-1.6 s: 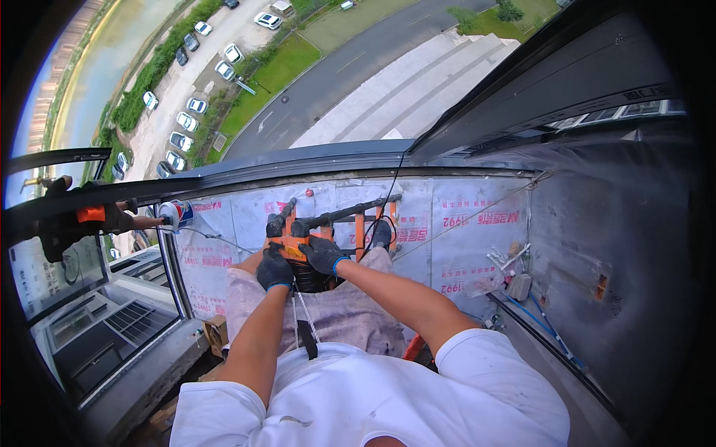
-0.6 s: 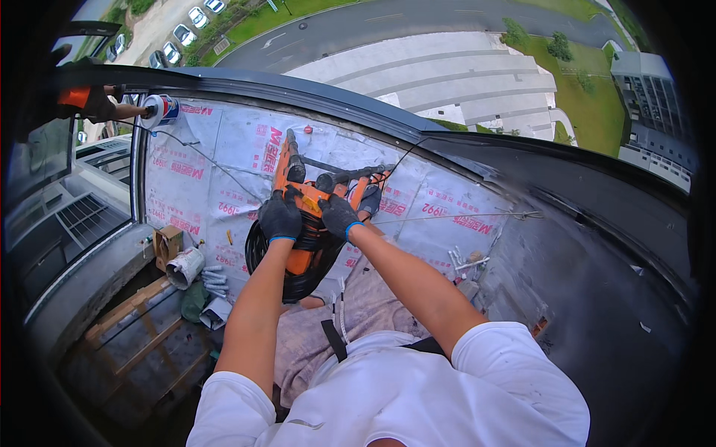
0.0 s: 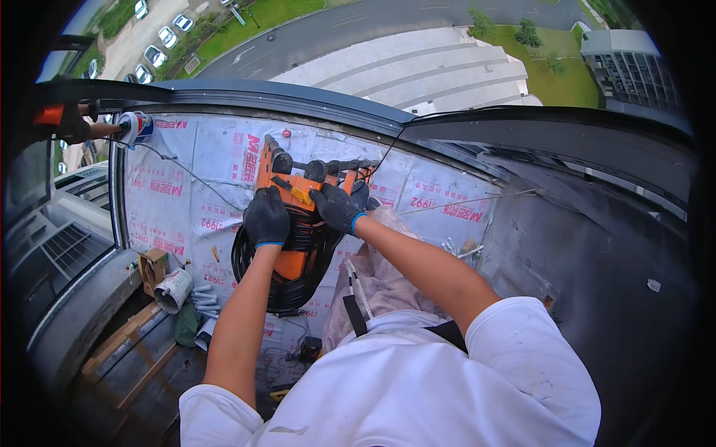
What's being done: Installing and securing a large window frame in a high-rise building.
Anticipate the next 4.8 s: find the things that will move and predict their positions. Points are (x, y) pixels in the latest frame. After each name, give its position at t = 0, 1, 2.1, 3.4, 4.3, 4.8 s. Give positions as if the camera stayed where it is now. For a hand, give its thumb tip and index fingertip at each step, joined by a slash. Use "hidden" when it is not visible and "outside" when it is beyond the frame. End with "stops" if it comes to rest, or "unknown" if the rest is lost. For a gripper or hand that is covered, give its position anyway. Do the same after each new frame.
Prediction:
plastic-covered window sash: (582, 179) (582, 179) (582, 179) (582, 179) (636, 255) (620, 295)
left hand: (273, 190)/(269, 196) (260, 188)/(255, 174) (231, 180)/(238, 155) (543, 167)/(543, 148) (656, 97)/(647, 79) unknown
right hand: (313, 197)/(314, 195) (302, 183)/(305, 180) (361, 158)/(350, 161) (515, 193)/(525, 186) (489, 234)/(523, 215) (491, 270)/(518, 267)

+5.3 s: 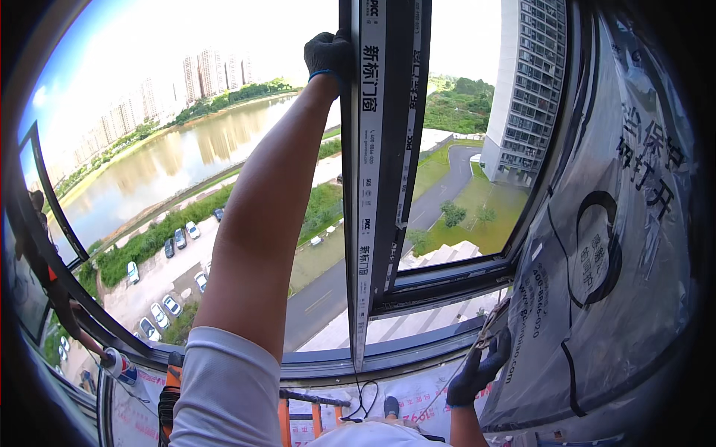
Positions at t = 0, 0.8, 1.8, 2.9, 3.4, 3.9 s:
plastic-covered window sash: (599, 240) (552, 271) stops
left hand: (345, 31)/(347, 46) (327, 67)/(326, 70) (336, 75)/(342, 88) (345, 116)/(351, 126) (341, 121)/(341, 132) (360, 136)/(360, 146)
right hand: (478, 350)/(506, 332) (395, 154)/(400, 147) (400, 160)/(397, 156) (405, 167)/(405, 152) (404, 158)/(403, 149) (419, 157)/(419, 146)

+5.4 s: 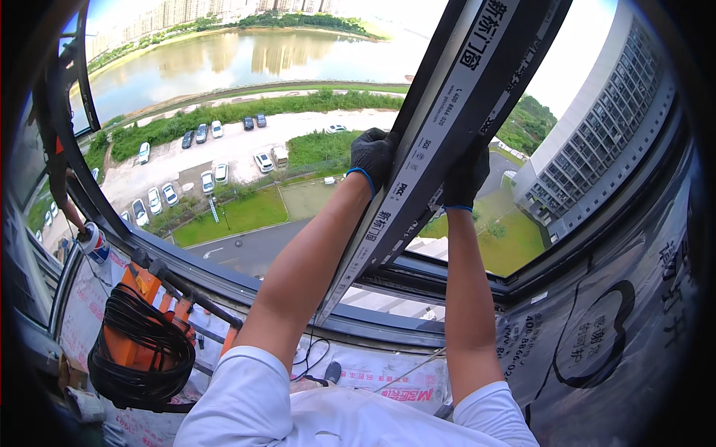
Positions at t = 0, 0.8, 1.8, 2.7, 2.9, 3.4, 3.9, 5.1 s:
left hand: (396, 134)/(395, 144) (399, 128)/(394, 132) outside (381, 159)/(381, 165) (383, 155)/(380, 161) (381, 161)/(378, 167) (378, 167)/(377, 172) (370, 186)/(368, 193)

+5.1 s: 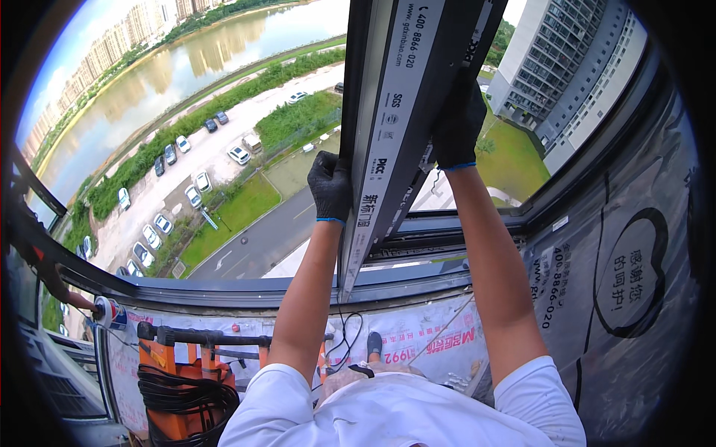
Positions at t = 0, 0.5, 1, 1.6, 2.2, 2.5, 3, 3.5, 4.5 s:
left hand: (344, 158)/(344, 166) (345, 159)/(345, 163) (352, 166)/(352, 172) (334, 167)/(335, 181) (344, 179)/(345, 184) (344, 187)/(343, 192) (343, 191)/(342, 197) (344, 202)/(344, 205) (346, 216)/(347, 219)
right hand: (465, 71)/(443, 77) (458, 79)/(445, 71) (459, 81)/(453, 70) (443, 66)/(437, 68) (464, 69)/(442, 75) (449, 84)/(450, 66) (449, 84)/(456, 61) (465, 77)/(452, 69) (458, 84)/(464, 69)

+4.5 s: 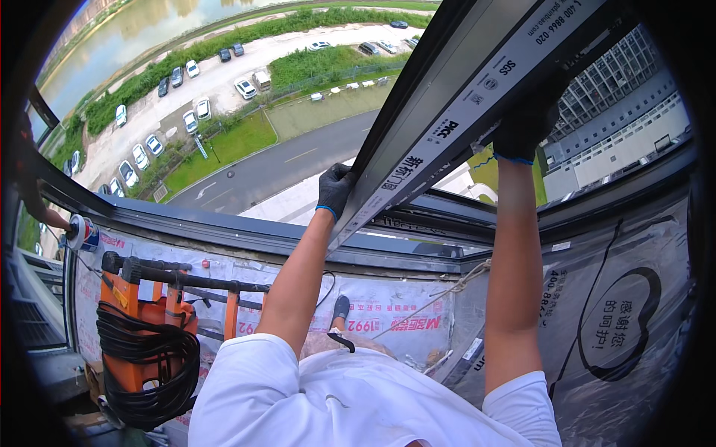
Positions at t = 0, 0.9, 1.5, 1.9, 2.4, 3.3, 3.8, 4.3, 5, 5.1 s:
left hand: (355, 171)/(355, 175) (350, 177)/(350, 173) (344, 189)/(344, 184) (363, 158)/(362, 152) outside (301, 261)/(299, 260) (259, 364)/(259, 361) (262, 392)/(260, 388) (290, 311)/(289, 305) (292, 306)/(292, 299)
right hand: (533, 79)/(538, 67) (537, 81)/(551, 69) (532, 81)/(547, 68) (529, 76)/(536, 65) (545, 74)/(519, 61) (553, 77)/(543, 65) (566, 104)/(557, 96) (499, 111)/(496, 96) (396, 385)/(401, 380) (398, 398)/(404, 393)

